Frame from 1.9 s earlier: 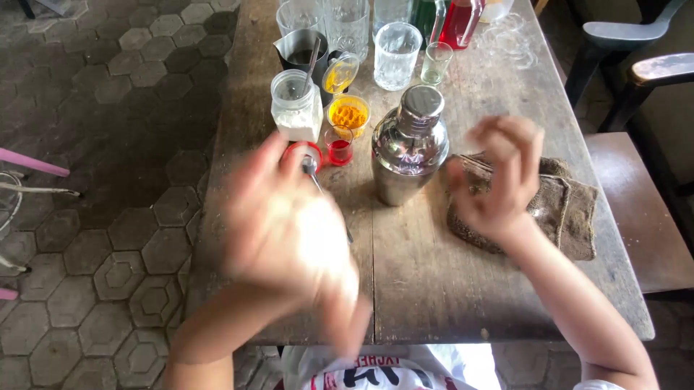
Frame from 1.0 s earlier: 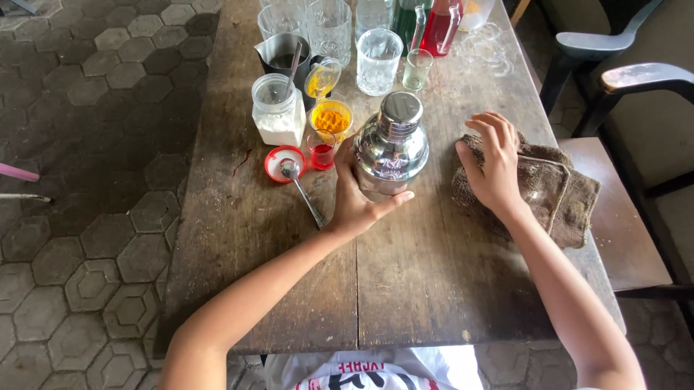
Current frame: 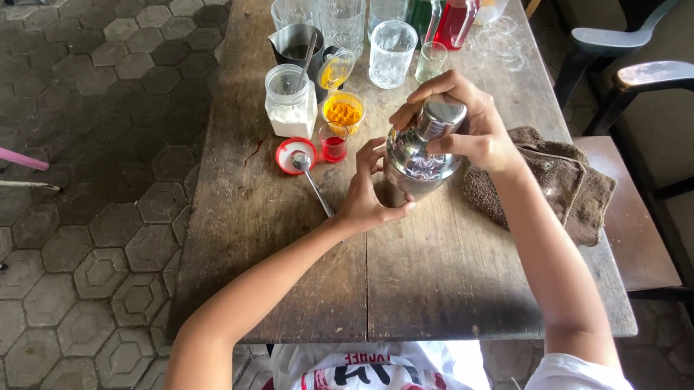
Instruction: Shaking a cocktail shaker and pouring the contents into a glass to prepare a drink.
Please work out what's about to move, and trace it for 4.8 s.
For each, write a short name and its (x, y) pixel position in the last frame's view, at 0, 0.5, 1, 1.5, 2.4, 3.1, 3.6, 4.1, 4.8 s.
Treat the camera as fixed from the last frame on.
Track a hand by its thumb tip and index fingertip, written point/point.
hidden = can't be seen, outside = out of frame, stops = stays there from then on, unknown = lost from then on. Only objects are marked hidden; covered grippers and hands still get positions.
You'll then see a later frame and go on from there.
stainless steel cocktail shaker: (421, 154) (423, 150) (419, 147) (449, 136) (491, 149) (428, 200) (444, 201) (450, 162) (434, 218)
left hand: (412, 206)/(383, 141) (423, 213)/(402, 159) (421, 214)/(402, 164) (421, 199)/(407, 156) (395, 146)/(429, 161) (405, 110)/(416, 117) (414, 111)/(418, 122) (421, 118)/(421, 122) (423, 130)/(429, 129)
right hand: (430, 145)/(418, 101) (400, 179)/(443, 101) (398, 175)/(448, 96) (418, 165)/(503, 72) (486, 164)/(607, 110) (464, 97)/(433, 104) (442, 194)/(454, 163) (480, 165)/(459, 151) (478, 169)/(442, 154)

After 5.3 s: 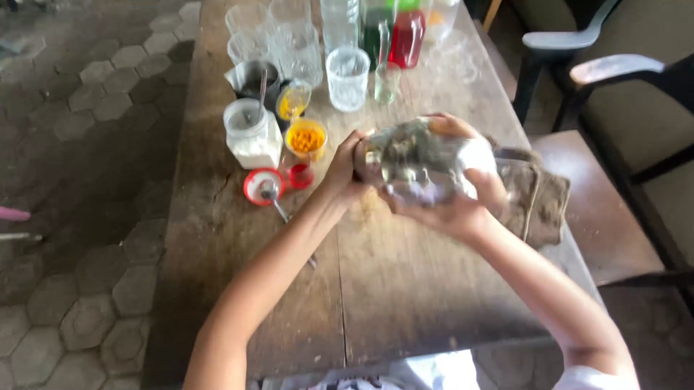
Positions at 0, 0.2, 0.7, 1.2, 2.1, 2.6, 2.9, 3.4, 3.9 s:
stainless steel cocktail shaker: (421, 163) (429, 166) (400, 187) (407, 166) (408, 164) (397, 170) (400, 164) (393, 211) (410, 188)
left hand: (375, 128)/(378, 137) (374, 106)/(381, 114) (371, 109)/(382, 122) (380, 111)/(387, 118) (371, 120)/(376, 130) (364, 113)/(372, 121) (372, 113)/(378, 119) (380, 107)/(389, 115) (385, 101)/(392, 109)
right hand: (413, 193)/(418, 162) (414, 195)/(449, 119) (393, 226)/(405, 155) (419, 187)/(431, 141) (418, 268)/(406, 213) (413, 151)/(392, 181) (424, 157)/(399, 169) (415, 249)/(410, 205) (392, 154)/(403, 105)

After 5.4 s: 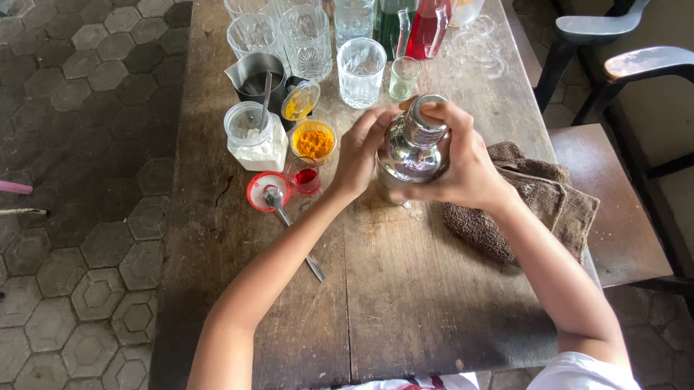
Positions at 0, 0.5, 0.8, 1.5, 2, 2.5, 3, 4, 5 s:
stainless steel cocktail shaker: (410, 149) (417, 153) (424, 156) (414, 152) (401, 148) (368, 128) (405, 155) stops
brown towel: (524, 208) (524, 208) (490, 212) (440, 181) (480, 200) (456, 191) (435, 213) stops
left hand: (385, 114)/(405, 111) (422, 119)/(429, 72) (462, 136)/(449, 106) (447, 130)/(429, 104) (434, 118)/(420, 100) (381, 72)/(364, 72) (435, 113)/(417, 101) (436, 124)/(416, 110) (419, 150)/(412, 124)
right hand: (404, 189)/(436, 112) (445, 226)/(462, 171) (474, 214)/(483, 180) (402, 227)/(396, 215) (448, 191)/(446, 184) (407, 227)/(390, 203) (428, 218)/(432, 181) (454, 141)/(461, 99) (395, 132)/(381, 100)

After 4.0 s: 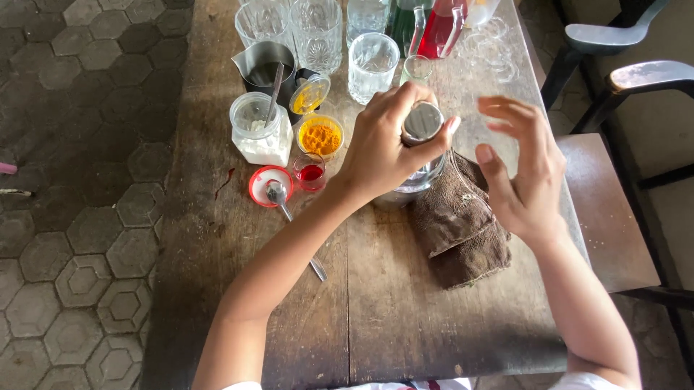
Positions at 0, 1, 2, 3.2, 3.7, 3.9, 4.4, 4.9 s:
stainless steel cocktail shaker: (418, 163) (419, 161) (419, 163) (415, 166) (423, 170) (423, 175) (432, 169) (420, 168)
brown towel: (459, 222) (459, 222) (428, 207) (458, 195) (465, 201) (468, 203) stops
left hand: (457, 129)/(436, 113) (434, 154)/(429, 126) (463, 139)/(437, 111) (450, 167)/(439, 107) (462, 152)/(460, 125) (456, 162)/(462, 140) (454, 158)/(448, 107) (447, 171)/(466, 119)
right hand: (474, 147)/(484, 104) (417, 136)/(401, 101) (381, 230)/(428, 212) (481, 155)/(453, 129) (474, 155)/(445, 152) (476, 155)/(468, 168) (473, 153)/(461, 108) (447, 159)/(440, 145)

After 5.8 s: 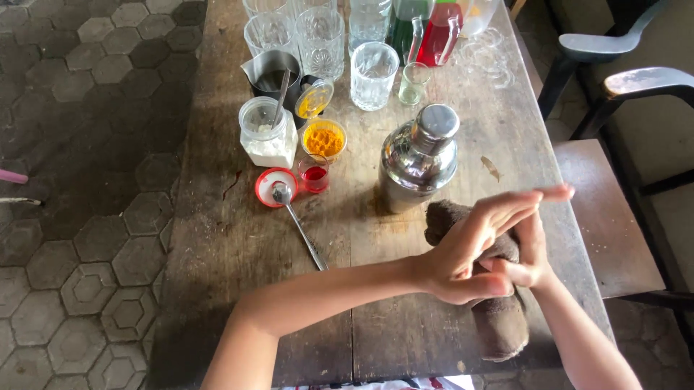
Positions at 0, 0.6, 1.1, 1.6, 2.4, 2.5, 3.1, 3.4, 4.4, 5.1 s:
stainless steel cocktail shaker: (419, 160) (419, 160) (416, 160) (416, 158) (454, 228) (436, 212) (427, 184) (437, 183) (449, 236) (430, 240)
brown towel: (486, 280) (480, 245) stops
left hand: (508, 282)/(539, 198) (387, 213)/(364, 162) (413, 215)/(384, 145) (409, 208)/(383, 144) (405, 138)/(420, 150) (401, 146)/(413, 154) (395, 134)/(409, 140) (398, 135)/(413, 141) (413, 127)/(428, 133) (413, 143)/(431, 146)
right hand: (491, 250)/(496, 202) (457, 228)/(469, 165) (396, 201)/(431, 122) (403, 199)/(442, 125) (463, 170)/(428, 156) (461, 229)/(462, 201) (413, 224)/(436, 160) (424, 249)/(452, 164) (455, 211)/(461, 158) (472, 289)/(462, 215)

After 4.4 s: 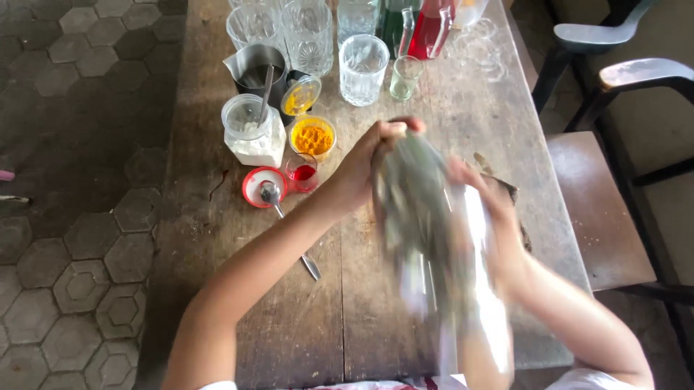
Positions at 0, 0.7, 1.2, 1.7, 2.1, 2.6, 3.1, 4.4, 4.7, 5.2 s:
stainless steel cocktail shaker: (439, 238) (420, 242) (426, 254) (426, 189) (421, 251) (438, 211) (424, 187) (417, 244) (426, 258) (415, 212)
left hand: (403, 126)/(418, 132) (403, 142)/(421, 145) (399, 138)/(415, 142) (398, 140)/(410, 144) (402, 132)/(418, 139) (399, 140)/(412, 144) (392, 137)/(404, 142) (402, 126)/(417, 131) (406, 129)/(422, 134) (402, 123)/(417, 132)
right hand: (445, 212)/(451, 157) (463, 291)/(453, 216) (440, 242)/(440, 174) (452, 274)/(442, 193) (428, 252)/(438, 175) (444, 238)/(428, 148) (426, 231)/(435, 170) (426, 234)/(432, 155) (437, 267)/(434, 179) (432, 257)/(420, 172)

